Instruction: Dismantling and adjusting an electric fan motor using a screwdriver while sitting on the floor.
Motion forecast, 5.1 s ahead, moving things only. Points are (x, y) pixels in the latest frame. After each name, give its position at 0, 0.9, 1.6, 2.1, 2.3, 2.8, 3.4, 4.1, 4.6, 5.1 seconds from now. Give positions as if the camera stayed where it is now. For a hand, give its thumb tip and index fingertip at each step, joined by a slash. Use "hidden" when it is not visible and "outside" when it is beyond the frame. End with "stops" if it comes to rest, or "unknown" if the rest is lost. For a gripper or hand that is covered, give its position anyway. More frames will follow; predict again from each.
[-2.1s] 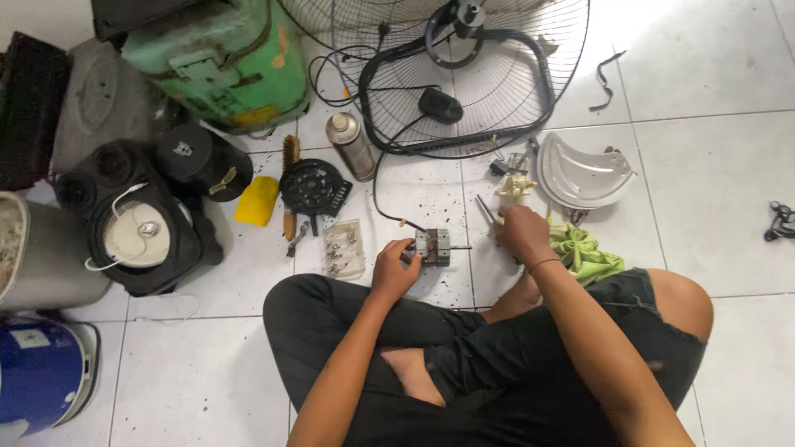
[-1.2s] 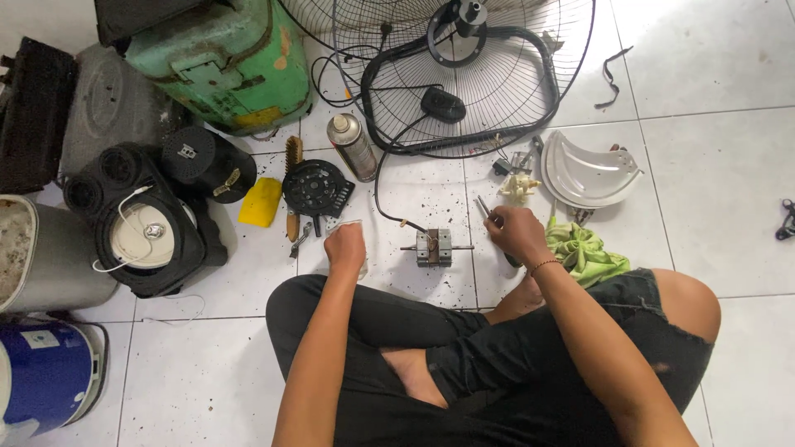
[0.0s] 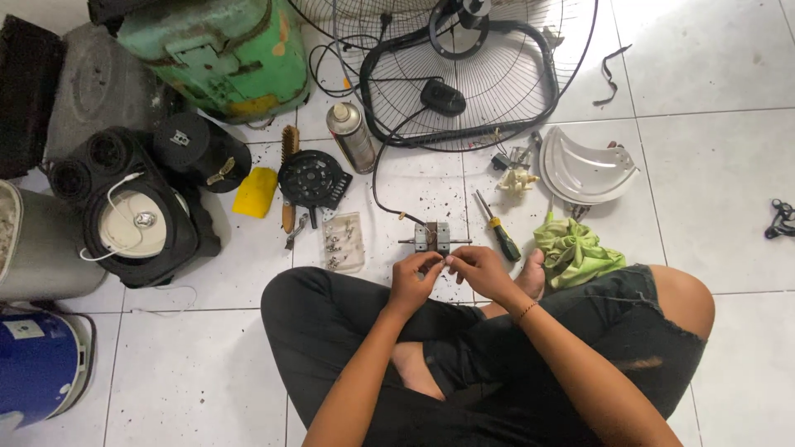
left hand: (441, 264)/(439, 257) (437, 262)/(435, 256) (435, 259)/(433, 253) (437, 258)/(435, 252) (438, 259)/(435, 251) (437, 259)/(435, 251) (437, 258)/(435, 252) (437, 259)/(435, 253) (433, 254)/(433, 250) (394, 237)/(402, 237)
right hand: (448, 258)/(450, 269) (443, 253)/(447, 270) (446, 251)/(442, 258) (445, 254)/(443, 251) (445, 255)/(444, 254) (443, 255)/(441, 258) (444, 255)/(442, 264) (445, 254)/(440, 265) (445, 258)/(443, 260) (465, 234)/(458, 239)

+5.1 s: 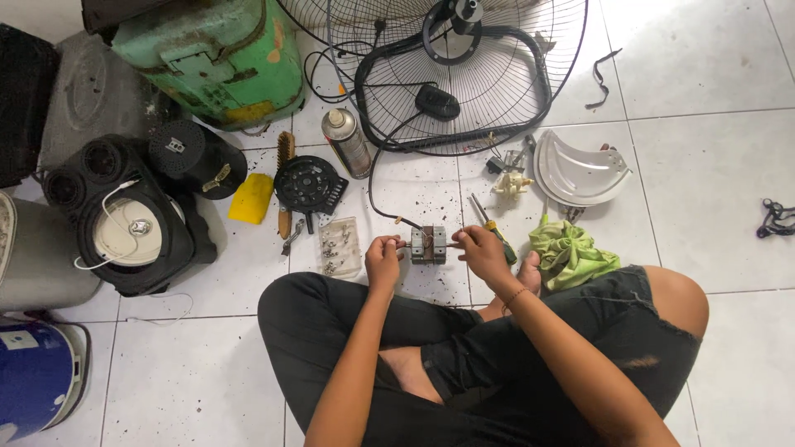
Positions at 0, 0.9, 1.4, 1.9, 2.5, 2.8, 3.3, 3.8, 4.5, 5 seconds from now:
gray metal fan motor: (429, 245) (430, 251) (429, 249) (425, 246) (425, 238) (424, 225) (426, 225) (422, 236) stops
left hand: (390, 238)/(397, 237) (391, 246)/(398, 248) (390, 246)/(396, 247) (392, 246)/(398, 245) (399, 240)/(404, 242) (402, 240)/(408, 242) (407, 242)/(413, 243) (403, 243)/(408, 244) (403, 244)/(404, 242) (414, 251)/(411, 247)
right hand: (459, 234)/(453, 239) (461, 241)/(458, 246) (456, 250)/(454, 248) (452, 239)/(453, 245) (450, 224)/(447, 231) (447, 222)/(443, 224) (446, 230)/(441, 234) (451, 227)/(443, 232) (448, 255)/(450, 251) (440, 252)/(439, 247)

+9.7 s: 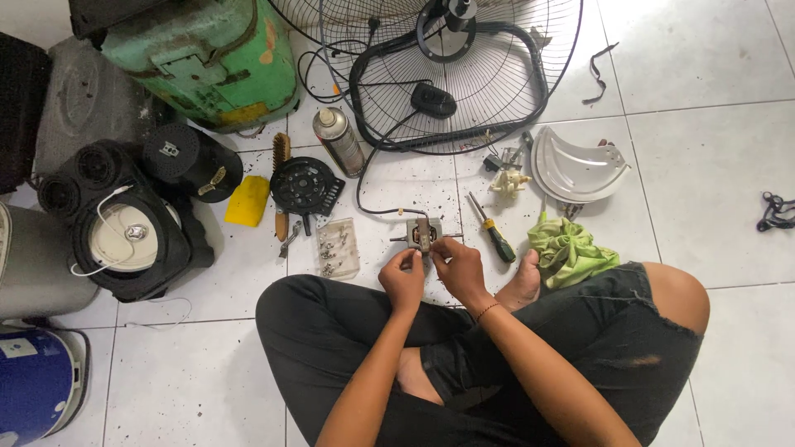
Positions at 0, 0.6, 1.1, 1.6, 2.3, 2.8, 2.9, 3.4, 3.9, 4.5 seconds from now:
yellow and dark green screwdriver: (489, 226) (489, 226) (489, 226) (487, 226) (488, 245) (476, 244) stops
right hand: (431, 254)/(433, 248) (431, 253)/(433, 247) (431, 252)/(434, 247) (481, 237)/(496, 216) (488, 254)/(491, 248) (475, 254)/(478, 245) stops

